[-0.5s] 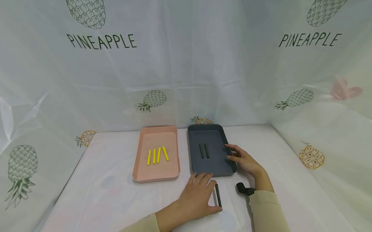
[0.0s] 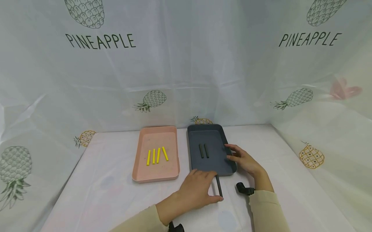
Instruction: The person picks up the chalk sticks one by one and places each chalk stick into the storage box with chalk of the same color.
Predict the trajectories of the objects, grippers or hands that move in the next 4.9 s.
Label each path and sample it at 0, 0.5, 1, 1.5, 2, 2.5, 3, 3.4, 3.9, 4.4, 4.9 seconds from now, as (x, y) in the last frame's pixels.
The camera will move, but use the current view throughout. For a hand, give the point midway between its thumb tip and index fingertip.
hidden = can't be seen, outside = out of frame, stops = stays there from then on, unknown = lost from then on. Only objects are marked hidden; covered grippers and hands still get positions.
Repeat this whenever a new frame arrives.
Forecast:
black chalk stick: (219, 186) (219, 177) (218, 168) (216, 160) (213, 154) (212, 151) stops
left hand: (221, 190) (222, 180) (220, 170) (219, 162) (216, 156) (214, 152) stops

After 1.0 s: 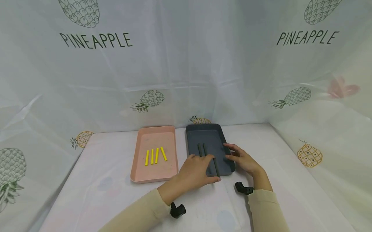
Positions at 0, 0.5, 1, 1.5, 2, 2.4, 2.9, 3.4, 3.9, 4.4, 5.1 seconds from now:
black chalk stick: (217, 168) (214, 160) (212, 154) (211, 150) stops
left hand: (219, 170) (217, 162) (214, 156) (213, 152) stops

